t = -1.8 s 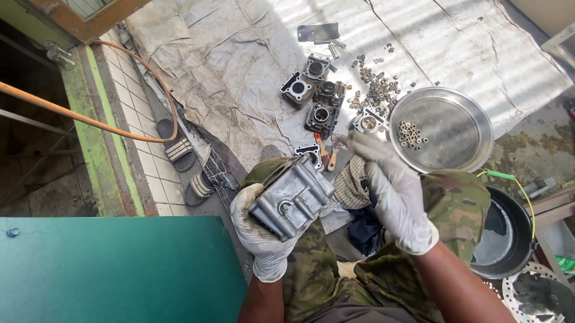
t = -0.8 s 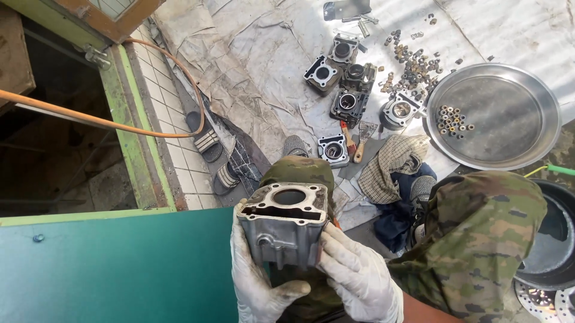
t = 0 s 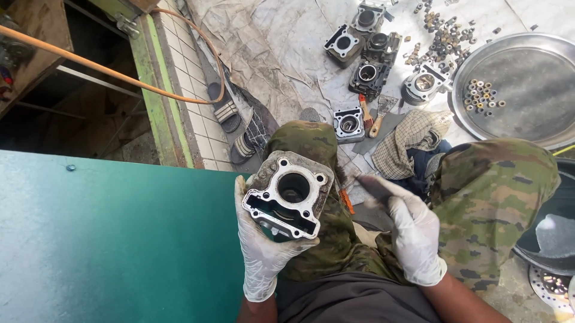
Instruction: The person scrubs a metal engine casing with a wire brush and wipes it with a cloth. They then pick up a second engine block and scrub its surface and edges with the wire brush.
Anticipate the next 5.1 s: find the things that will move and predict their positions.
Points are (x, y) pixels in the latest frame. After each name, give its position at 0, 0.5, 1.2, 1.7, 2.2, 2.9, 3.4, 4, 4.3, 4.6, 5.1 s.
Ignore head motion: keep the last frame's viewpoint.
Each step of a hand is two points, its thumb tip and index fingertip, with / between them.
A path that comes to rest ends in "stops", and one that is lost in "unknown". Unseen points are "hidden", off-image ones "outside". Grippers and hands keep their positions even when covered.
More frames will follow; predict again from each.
gray finned engine cylinder block: (287, 196) (295, 201) (278, 154) (282, 153) (283, 156) (300, 157) (258, 152) (251, 170) (241, 186) (233, 195) (278, 161)
wire brush with orange handle: (344, 193) (344, 193) (344, 193) (344, 193) (344, 193) (344, 193) (344, 193) (344, 193) (344, 193) (345, 190) (382, 180)
small dark brown sandpaper piece: (373, 188) (325, 184) (297, 129) (290, 146) (324, 133) (309, 162) (377, 147) (397, 160) (390, 126) stops
left hand: (307, 244)/(245, 177) (325, 246)/(243, 196) (226, 157)/(264, 143) (260, 168)/(242, 144) (313, 185)/(248, 164) (303, 188)/(256, 174) (309, 197)/(265, 170) (278, 194)/(238, 167) (283, 192)/(243, 169) (290, 201)/(249, 178) (312, 164)/(244, 146)
right hand: (386, 197)/(364, 181) (339, 205)/(326, 181) (312, 155)/(302, 131) (353, 143)/(333, 113) (343, 156)/(323, 139) (327, 166)/(304, 160) (378, 148)/(376, 142) (398, 158)/(400, 154) (396, 129)/(402, 127) (352, 167)/(358, 174) (379, 184)/(383, 182)

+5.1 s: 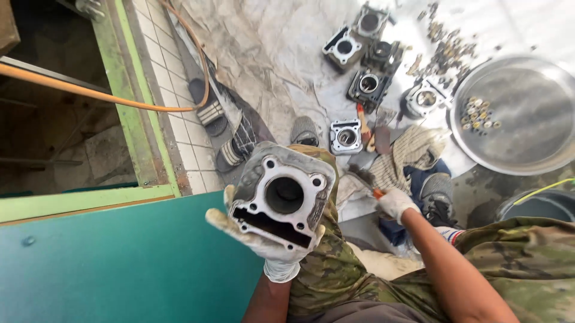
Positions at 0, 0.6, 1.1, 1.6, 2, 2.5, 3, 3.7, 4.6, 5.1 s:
gray finned engine cylinder block: (283, 197) (310, 197) (308, 201) (313, 201) (325, 218) (317, 221) (330, 214) (308, 213) (315, 210) (308, 209)
wire brush with orange handle: (370, 186) (417, 200) (406, 217) (386, 199) (387, 171) (398, 207) (358, 158) (382, 197) (360, 173) (372, 192)
left hand: (322, 200)/(240, 181) (346, 229)/(248, 206) (345, 223)/(252, 227) (339, 229)/(262, 224) (332, 266)/(250, 201) (348, 251)/(277, 208) (357, 243)/(293, 206) (337, 237)/(267, 208) (347, 237)/(280, 204) (341, 234)/(269, 204)
right hand: (374, 196)/(375, 192) (425, 242)/(436, 222) (434, 271)/(434, 240) (396, 255)/(406, 192) (379, 229)/(391, 177) (431, 276)/(423, 224) (396, 235)/(390, 192) (425, 271)/(401, 217) (408, 252)/(391, 198) (419, 270)/(398, 211)

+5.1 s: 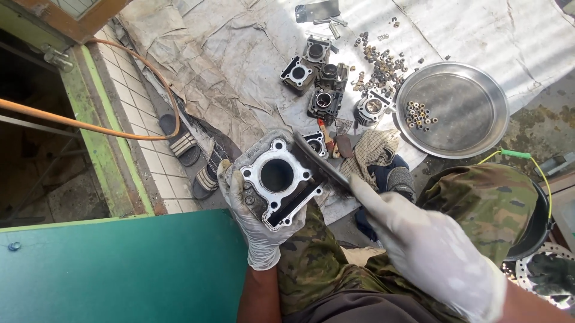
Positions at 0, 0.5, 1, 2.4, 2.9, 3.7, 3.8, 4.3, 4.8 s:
wire brush with orange handle: (336, 176) (345, 185) (331, 171) (336, 181) (334, 172) (330, 179) (318, 162) (323, 169) (340, 191)
right hand: (375, 224)/(351, 176) (383, 232)/(356, 183) (383, 224)/(351, 176) (377, 227)/(348, 181) (373, 213)/(353, 171) (368, 213)/(344, 174) (357, 209)/(334, 164) (376, 224)/(346, 176) (386, 232)/(352, 185)

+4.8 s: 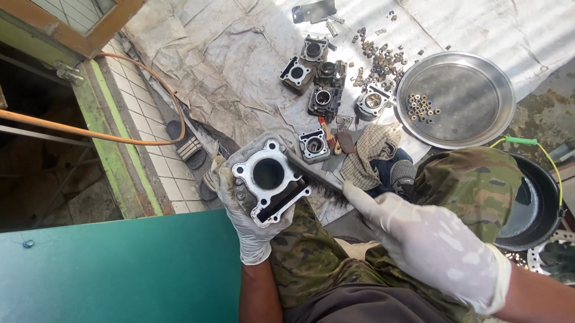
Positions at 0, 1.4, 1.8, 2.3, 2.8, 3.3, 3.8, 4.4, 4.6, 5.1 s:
gray finned engine cylinder block: hidden hidden hidden hidden hidden (263, 178) (245, 184) (263, 184) (279, 179) (264, 180)
wire brush with orange handle: (329, 184) (319, 174) (324, 178) (316, 154) (321, 124) (325, 166) (319, 184) (328, 192) (314, 155) (325, 178)
right hand: (374, 221)/(340, 177) (368, 217)/(335, 169) (373, 213)/(334, 167) (360, 202)/(331, 161) (354, 158)/(330, 127) (331, 197)/(332, 161) (341, 223)/(334, 186) (368, 233)/(349, 192) (352, 207)/(333, 166) (367, 225)/(343, 181)

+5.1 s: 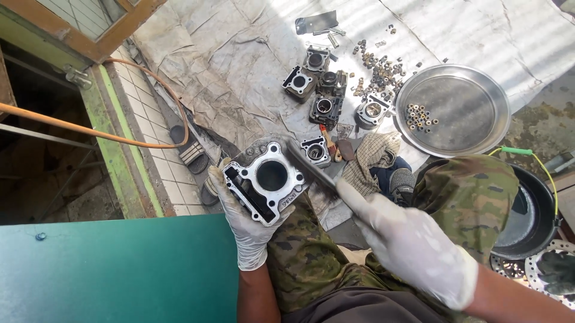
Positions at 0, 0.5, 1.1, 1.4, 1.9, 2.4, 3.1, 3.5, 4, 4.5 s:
gray finned engine cylinder block: (268, 179) (270, 182) (274, 178) (273, 182) (265, 182) (252, 176) (261, 180) (258, 183) (265, 178) (263, 178)
wire brush with orange handle: (326, 179) (338, 192) (313, 153) (330, 175) (336, 188) (327, 207) (332, 193) (333, 199) (323, 171) (322, 194)
left hand: (293, 208)/(216, 176) (295, 207)/(218, 179) (299, 207)/(221, 177) (249, 188)/(222, 163) (274, 219)/(213, 174) (221, 181)/(208, 166) (240, 161)/(237, 143) (304, 212)/(239, 145) (317, 200)/(241, 139) (311, 192)/(241, 142)
right hand: (366, 225)/(344, 182) (371, 235)/(348, 191) (349, 210)/(331, 166) (360, 216)/(342, 176) (359, 224)/(350, 191) (352, 246)/(340, 212) (366, 242)/(353, 203) (372, 250)/(355, 208) (361, 219)/(343, 174) (362, 237)/(334, 192)

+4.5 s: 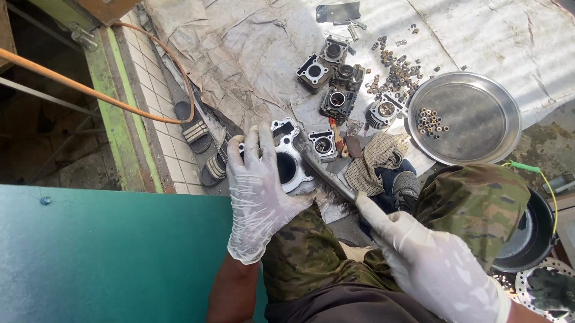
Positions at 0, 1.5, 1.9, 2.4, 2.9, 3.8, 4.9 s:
gray finned engine cylinder block: (282, 163) (285, 165) (288, 164) (289, 164) (280, 163) (292, 168) (292, 170)
wire brush with orange handle: (340, 187) (334, 181) (334, 179) (320, 150) (329, 172) (329, 155) (324, 163)
left hand: (329, 183)/(264, 124) (327, 185)/(265, 125) (329, 186)/(269, 125) (328, 182)/(264, 124) (323, 185)/(261, 125) (332, 185)/(263, 132) (321, 174)/(260, 142)
right hand: (377, 234)/(353, 185) (376, 226)/(346, 177) (375, 223)/(347, 176) (361, 203)/(338, 161) (371, 229)/(344, 178) (359, 207)/(344, 162) (356, 224)/(344, 174)

